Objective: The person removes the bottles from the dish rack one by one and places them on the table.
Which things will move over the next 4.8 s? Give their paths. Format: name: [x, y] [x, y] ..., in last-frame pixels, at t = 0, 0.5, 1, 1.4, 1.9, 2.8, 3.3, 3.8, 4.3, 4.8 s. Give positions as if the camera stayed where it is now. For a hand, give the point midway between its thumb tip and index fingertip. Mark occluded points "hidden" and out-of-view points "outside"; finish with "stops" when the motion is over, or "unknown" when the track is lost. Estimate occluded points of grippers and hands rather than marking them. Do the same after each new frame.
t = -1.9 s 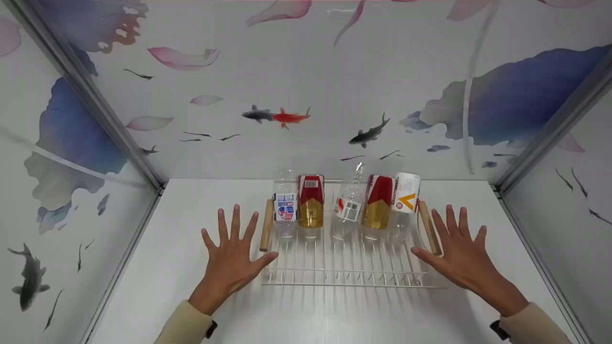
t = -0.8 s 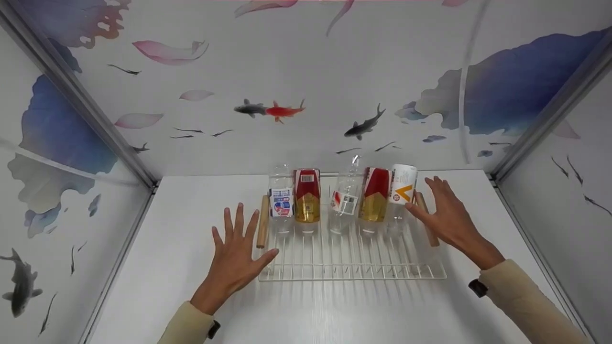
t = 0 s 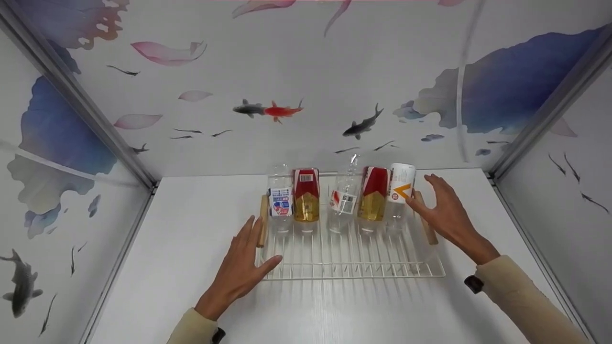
clear bottle with white and orange label: [399, 193] [399, 193] [399, 193] [400, 193] [398, 192] [408, 175] [407, 177] [405, 183] [404, 191] [393, 203]
left hand: [277, 236] [279, 244] [281, 252] stops
right hand: [420, 189] [418, 188] [411, 189] [408, 188] [406, 188] [415, 172] [414, 172] [412, 177] [409, 185] [397, 200]

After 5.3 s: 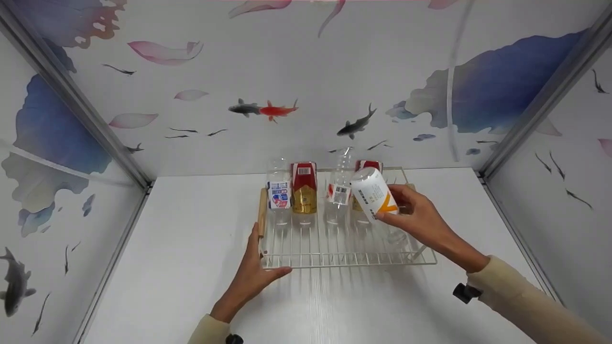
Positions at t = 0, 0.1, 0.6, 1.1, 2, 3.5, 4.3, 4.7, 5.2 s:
clear bottle with white and orange label: [381, 204] [379, 206] [373, 214] [370, 220] [359, 240] [352, 254] [346, 263] [344, 268] [342, 273]
left hand: [280, 244] [280, 244] [280, 242] [279, 242] [276, 241] [313, 257] [330, 260] [336, 266] [342, 274]
right hand: [383, 203] [381, 205] [374, 212] [370, 220] [359, 238] [348, 253] [343, 262] [344, 267] [341, 273]

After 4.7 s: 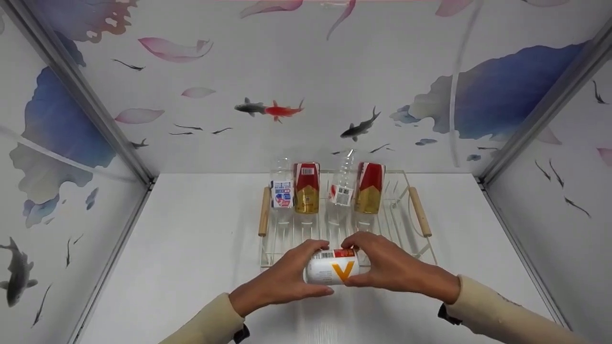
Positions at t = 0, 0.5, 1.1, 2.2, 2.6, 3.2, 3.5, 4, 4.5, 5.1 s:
clear bottle with white and orange label: [346, 268] [343, 273] [341, 274] [319, 253] [308, 245] [286, 235] [274, 225] [260, 211] [248, 202] [235, 197]
left hand: [338, 266] [343, 274] [347, 274] [322, 258] [311, 250] [292, 240] [280, 232] [265, 221] [253, 211] [240, 206]
right hand: [345, 266] [342, 273] [339, 274] [357, 241] [359, 235] [364, 229] [368, 225] [375, 218] [378, 213] [384, 207]

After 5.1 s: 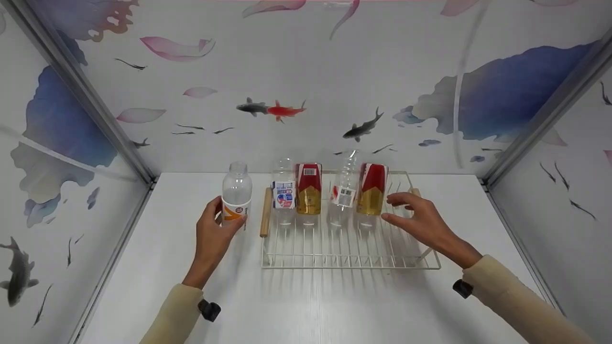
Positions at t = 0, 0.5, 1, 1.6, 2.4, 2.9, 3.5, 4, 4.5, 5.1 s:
left hand: [242, 206] [242, 208] [243, 213] [249, 211] [247, 206] [246, 209] [243, 212] [244, 215] [248, 224] [256, 234]
right hand: [387, 209] [386, 206] [388, 199] [393, 189] [390, 187] [389, 187] [387, 188] [387, 189] [386, 190] [381, 189]

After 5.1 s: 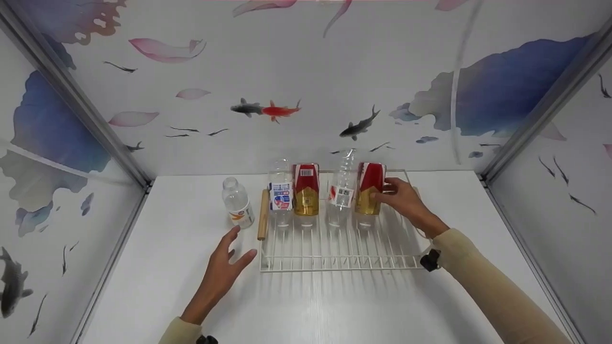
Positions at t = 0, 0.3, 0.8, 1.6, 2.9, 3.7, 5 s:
bottle with red and gold label: [369, 192] [370, 192] [370, 192] [370, 192] [374, 190] [385, 192] [397, 199]
left hand: [254, 237] [260, 240] [268, 245] [276, 247] stops
right hand: [380, 188] [379, 188] [378, 188] [377, 187] [381, 188] [391, 188] [406, 196]

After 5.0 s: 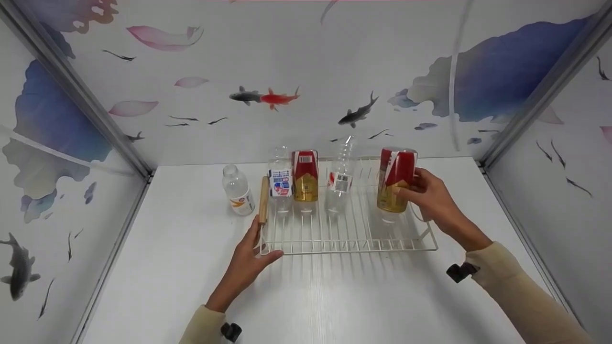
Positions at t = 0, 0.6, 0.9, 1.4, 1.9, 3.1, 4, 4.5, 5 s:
bottle with red and gold label: [395, 183] [393, 188] [391, 189] [389, 188] [383, 192] [372, 205] [368, 211] [365, 215] [362, 219]
right hand: [403, 181] [401, 184] [399, 185] [397, 184] [389, 189] [377, 204] [371, 212] [366, 217] [362, 221]

